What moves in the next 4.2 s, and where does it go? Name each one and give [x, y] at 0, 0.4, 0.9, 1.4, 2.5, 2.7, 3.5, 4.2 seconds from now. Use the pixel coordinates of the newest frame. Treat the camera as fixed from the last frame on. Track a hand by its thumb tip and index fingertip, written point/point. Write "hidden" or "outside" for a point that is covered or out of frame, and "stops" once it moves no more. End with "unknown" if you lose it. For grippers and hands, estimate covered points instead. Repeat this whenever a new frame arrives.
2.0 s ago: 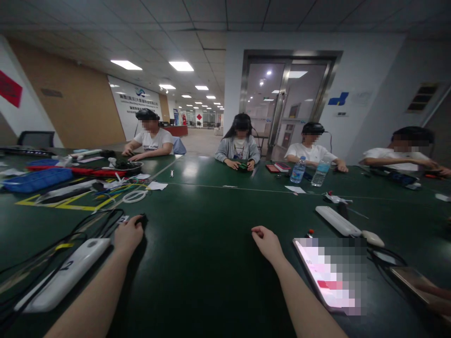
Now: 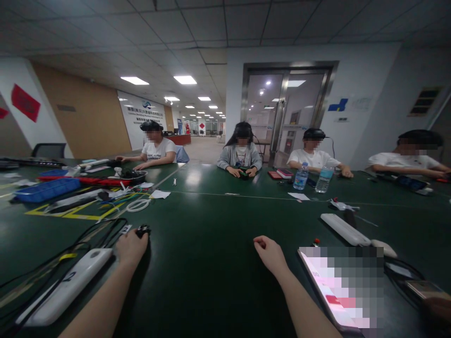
small black hinged case: [143, 230] [190, 230] [224, 257] stops
small memory card: hidden hidden [231, 257] [247, 232] [258, 233] [257, 233] hidden hidden
left hand: [145, 232]/[135, 232] [189, 235]/[185, 228] [225, 265]/[230, 251] stops
right hand: [257, 245]/[253, 242] [257, 244]/[253, 242] [248, 245]/[245, 242] [246, 237]/[245, 234] [257, 233]/[258, 232] [257, 233]/[258, 232] [231, 266]/[228, 259] [231, 265]/[228, 258]

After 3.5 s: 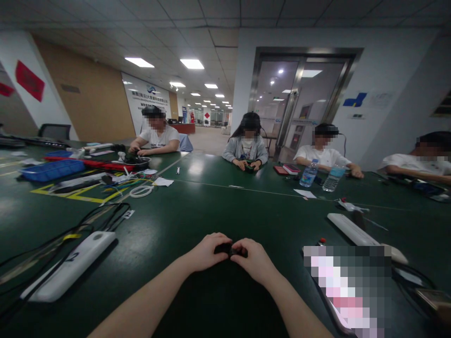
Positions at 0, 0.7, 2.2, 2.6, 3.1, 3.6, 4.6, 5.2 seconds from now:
small black hinged case: [227, 250] [227, 249] [151, 214] stops
left hand: [227, 258]/[233, 243] [228, 257]/[234, 243] [151, 215]/[150, 212] [149, 216]/[149, 212] [150, 216]/[147, 210] [150, 216]/[147, 212] [150, 217]/[143, 215] [151, 217]/[148, 214]
right hand: [233, 258]/[231, 251] [233, 258]/[230, 250] [260, 234]/[258, 231] stops

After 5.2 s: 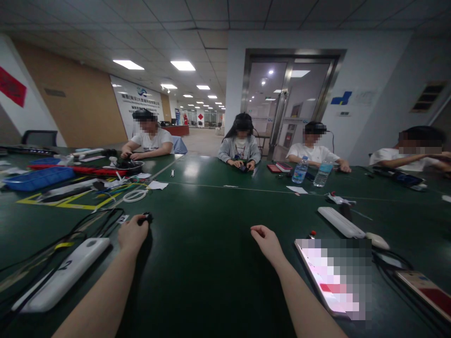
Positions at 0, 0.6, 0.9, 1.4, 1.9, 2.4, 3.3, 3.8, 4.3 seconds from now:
small black hinged case: [146, 218] [147, 218] [145, 218] [145, 218] [146, 218] [223, 247] [223, 250] stops
small memory card: hidden hidden hidden hidden hidden [230, 248] [258, 225] stops
left hand: [146, 221]/[143, 218] [146, 220]/[144, 215] [147, 219]/[137, 216] [149, 219]/[135, 217] [151, 220]/[141, 218] [221, 255]/[227, 241] [222, 259]/[230, 245] unknown
right hand: [253, 232]/[250, 230] [253, 232]/[250, 230] [253, 232]/[250, 229] [253, 232]/[250, 230] [253, 232]/[250, 229] [245, 237]/[242, 233] [258, 225]/[258, 226] stops

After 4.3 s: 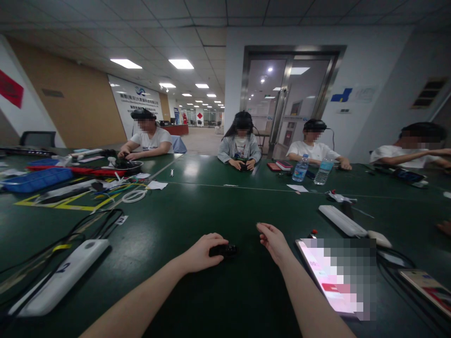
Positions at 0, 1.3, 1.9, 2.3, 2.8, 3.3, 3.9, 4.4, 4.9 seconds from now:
small black hinged case: [223, 251] [222, 249] [211, 231] [146, 219] stops
left hand: [222, 259]/[230, 243] [221, 259]/[228, 244] [204, 239]/[213, 235] [145, 219]/[145, 215] [147, 220]/[145, 215] [147, 219]/[147, 216] [144, 220]/[145, 216] [145, 220]/[145, 216] [147, 220]/[140, 215]
right hand: [258, 224]/[258, 225] [229, 259]/[223, 252] [235, 250]/[234, 240] [251, 236]/[248, 232] stops

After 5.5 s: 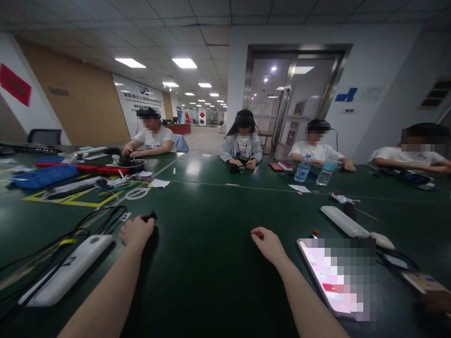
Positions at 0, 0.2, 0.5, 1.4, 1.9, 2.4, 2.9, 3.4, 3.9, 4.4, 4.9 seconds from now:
small black hinged case: [150, 217] [150, 217] [180, 218] [224, 249] stops
small memory card: hidden hidden hidden hidden [259, 220] [259, 221] [244, 226] [231, 248] hidden hidden hidden
left hand: [152, 218]/[142, 218] [152, 216]/[144, 217] [181, 222]/[178, 215] [225, 258]/[234, 246] [225, 259]/[233, 244] [225, 259]/[233, 243] [224, 259]/[233, 244] [225, 259]/[233, 246] [225, 259]/[231, 243] [225, 259]/[230, 243] [224, 259]/[233, 255]
right hand: [254, 236]/[250, 234] [254, 236]/[250, 234] [253, 236]/[250, 234] [231, 261]/[228, 254] [258, 221]/[259, 221] [258, 222]/[259, 222] [243, 231]/[244, 227] [232, 257]/[229, 250] [232, 258]/[228, 254] [232, 258]/[226, 254] [232, 262]/[228, 253]

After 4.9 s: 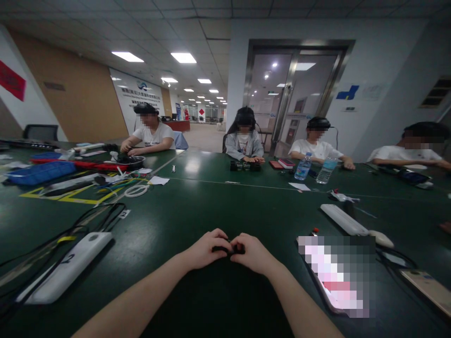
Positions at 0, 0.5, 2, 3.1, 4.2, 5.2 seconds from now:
small black hinged case: [227, 248] [175, 215] [146, 214] stops
left hand: [224, 256]/[233, 252] [176, 217]/[179, 212] [144, 215]/[143, 211] stops
right hand: [232, 259]/[228, 251] [247, 233]/[246, 233] [251, 233]/[248, 233] [257, 227]/[253, 225] stops

